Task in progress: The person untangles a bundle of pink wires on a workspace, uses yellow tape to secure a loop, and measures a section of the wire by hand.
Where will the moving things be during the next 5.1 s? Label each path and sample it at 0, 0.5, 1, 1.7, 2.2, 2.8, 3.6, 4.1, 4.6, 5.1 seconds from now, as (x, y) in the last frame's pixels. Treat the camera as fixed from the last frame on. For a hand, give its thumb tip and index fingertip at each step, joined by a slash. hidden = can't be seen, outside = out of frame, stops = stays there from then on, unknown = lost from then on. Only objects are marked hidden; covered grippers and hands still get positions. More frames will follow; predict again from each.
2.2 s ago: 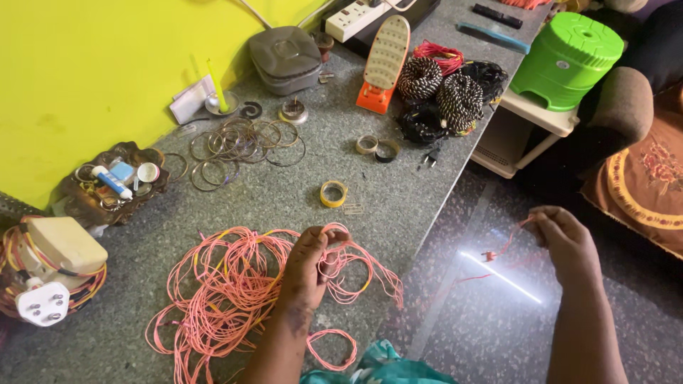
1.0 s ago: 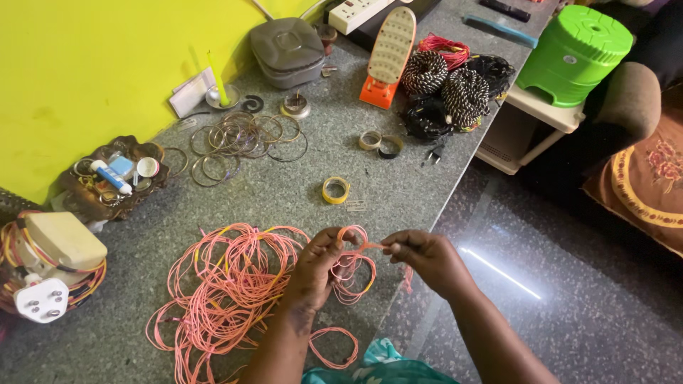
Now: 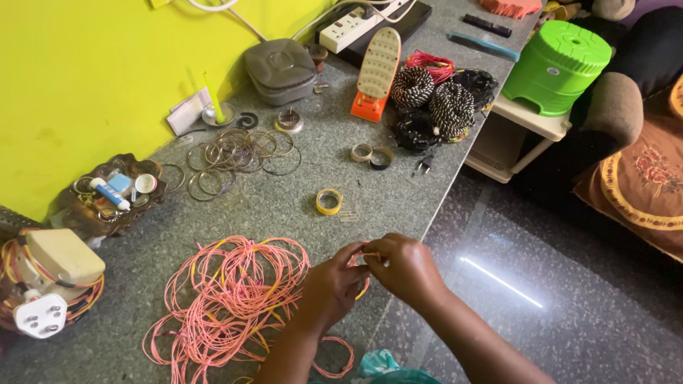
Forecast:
pink wire bundle: (233, 299) (237, 299) (248, 312) (251, 315) (248, 301) (283, 314) (269, 310) (276, 314) (253, 298) (235, 299)
left hand: (363, 280)/(372, 270) (375, 280)/(378, 270) (405, 287)/(418, 285) (395, 296)/(406, 297) (439, 327)/(449, 322) (455, 286)/(476, 290) (449, 274)/(461, 274) (427, 283)/(438, 287) (400, 267)/(415, 268) (377, 261)/(386, 255)
right hand: (367, 260)/(365, 251) (380, 253)/(383, 255) (459, 234)/(449, 220) (460, 240)/(443, 211) (497, 277)/(478, 262) outside/(673, 219) (603, 264)/(593, 261) outside outside outside

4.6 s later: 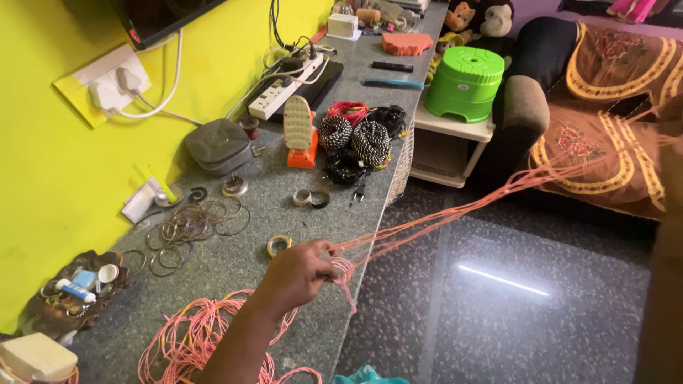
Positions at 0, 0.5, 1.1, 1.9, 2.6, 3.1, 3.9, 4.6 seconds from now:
pink wire bundle: (200, 339) (189, 347) (239, 345) (202, 339) (201, 341) (197, 341) (202, 341) (197, 342)
left hand: (327, 280)/(338, 277) (308, 281)/(313, 274) (306, 282)/(306, 274) (350, 275)/(351, 265) (354, 256)/(349, 254) (323, 240)/(337, 226) (350, 264)/(346, 231) (282, 258)/(276, 230)
right hand: outside (640, 168)/(619, 168) (556, 220)/(547, 216) (373, 272)/(373, 262) (380, 259)/(376, 254) (441, 224)/(439, 222) (420, 234)/(413, 246) (483, 192)/(484, 205)

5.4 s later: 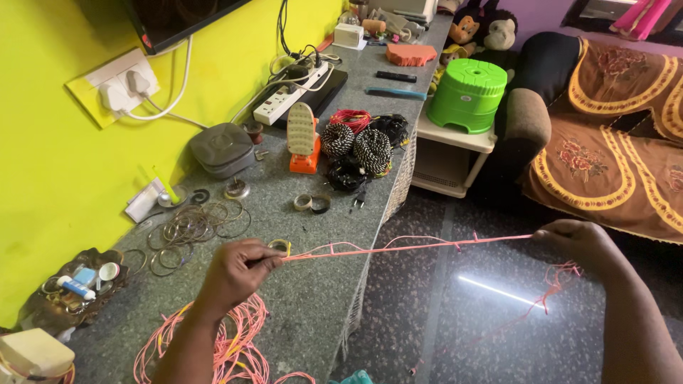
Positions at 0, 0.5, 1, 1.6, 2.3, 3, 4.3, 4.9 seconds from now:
pink wire bundle: (233, 341) (203, 338) (235, 355) (231, 365) (228, 368) (215, 364) (225, 348) (229, 342)
left hand: (280, 263)/(282, 258) (343, 258)/(341, 253) (316, 234)/(313, 227) (303, 272)/(311, 261) (241, 257)/(248, 259) (201, 277)/(200, 278) (307, 223)/(313, 221) (235, 241)/(237, 237)
right hand: (542, 236)/(540, 232) (462, 268)/(451, 252) (392, 265)/(379, 272) (493, 202)/(484, 209) (483, 199)/(480, 199) (478, 217)/(476, 207) (396, 235)/(383, 244) (413, 246)/(401, 246)

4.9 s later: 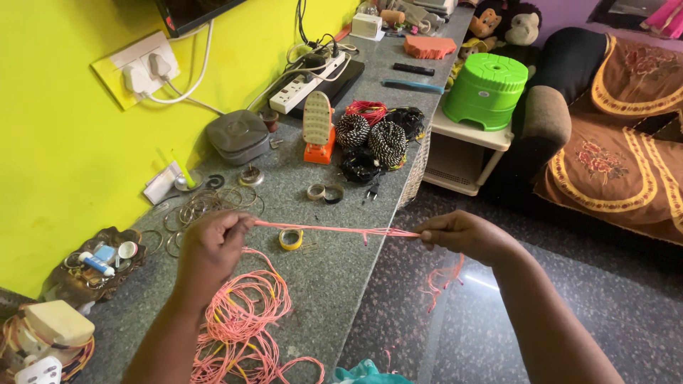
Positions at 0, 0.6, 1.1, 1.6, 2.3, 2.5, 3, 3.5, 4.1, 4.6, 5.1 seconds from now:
pink wire bundle: (240, 320) (237, 328) (216, 331) (200, 340) (192, 340) (193, 334) (196, 337) (200, 333) (199, 341) (203, 342) (204, 336)
yellow tape roll: (290, 238) (290, 238) (290, 238) (290, 238) (290, 238) (287, 236) (275, 245) (288, 269) (295, 272) (314, 263) (347, 304)
left hand: (250, 222)/(251, 219) (239, 246)/(242, 243) (357, 261)/(352, 230) (299, 276)/(307, 264) (263, 310)/(266, 301) (268, 301)/(270, 293) (282, 276)/(281, 270) (297, 304)/(304, 295) (310, 297)/(315, 290) (321, 308)/(325, 301) (315, 265)/(309, 266)
right hand: (424, 238)/(412, 237) (417, 238)/(413, 241) (355, 251)/(353, 248) (327, 269)/(325, 267) (312, 234)/(307, 222) (306, 235)/(303, 226) (296, 238)/(295, 232) (302, 256)/(302, 249) (322, 246)/(323, 244) (337, 239)/(343, 229) (365, 268)/(365, 267)

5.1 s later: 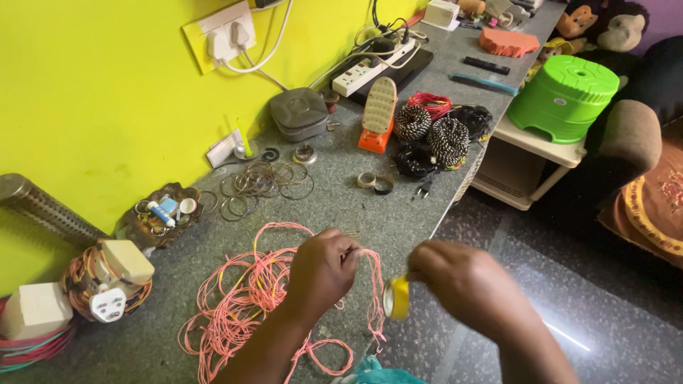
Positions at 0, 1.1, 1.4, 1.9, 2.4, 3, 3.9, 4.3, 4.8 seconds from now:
yellow tape roll: (396, 298) (376, 286) (373, 280) (366, 291) hidden hidden hidden (368, 268) (367, 239)
left hand: (362, 252)/(355, 252) (374, 265)/(374, 263) (370, 272)/(375, 264) (378, 281)/(373, 274) (374, 279)/(369, 263) (362, 284)/(374, 268) (360, 269)/(356, 260) (359, 267)/(364, 256) (361, 282)/(369, 273)
right hand: (415, 265)/(415, 264) (375, 271)/(380, 265) (381, 271)/(389, 267) (381, 277)/(388, 270) (381, 271)/(387, 274) (378, 265)/(378, 273) (375, 266)/(377, 251) (377, 268)/(369, 255) (378, 246)/(369, 234)

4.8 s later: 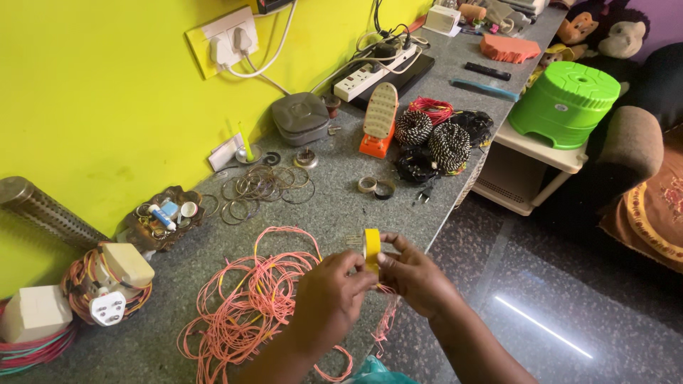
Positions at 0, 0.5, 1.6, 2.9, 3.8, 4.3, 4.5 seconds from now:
yellow tape roll: (371, 245) (382, 237) (374, 244) (340, 236) (337, 232) (357, 241) (364, 242)
small razor blade: (353, 242) hidden hidden hidden (387, 266) (403, 269) (386, 280)
left hand: (365, 289)/(373, 279) (364, 277)/(362, 270) (364, 277)/(354, 244) (342, 278)/(353, 249) (337, 271)/(349, 242) (354, 284)/(371, 256) (361, 289)/(379, 256)
right hand: (381, 252)/(373, 241) (386, 253)/(391, 228) (381, 258)/(390, 225) (376, 246)/(372, 234) (405, 282)/(390, 267) (415, 276)/(411, 270) (401, 283)/(403, 280)

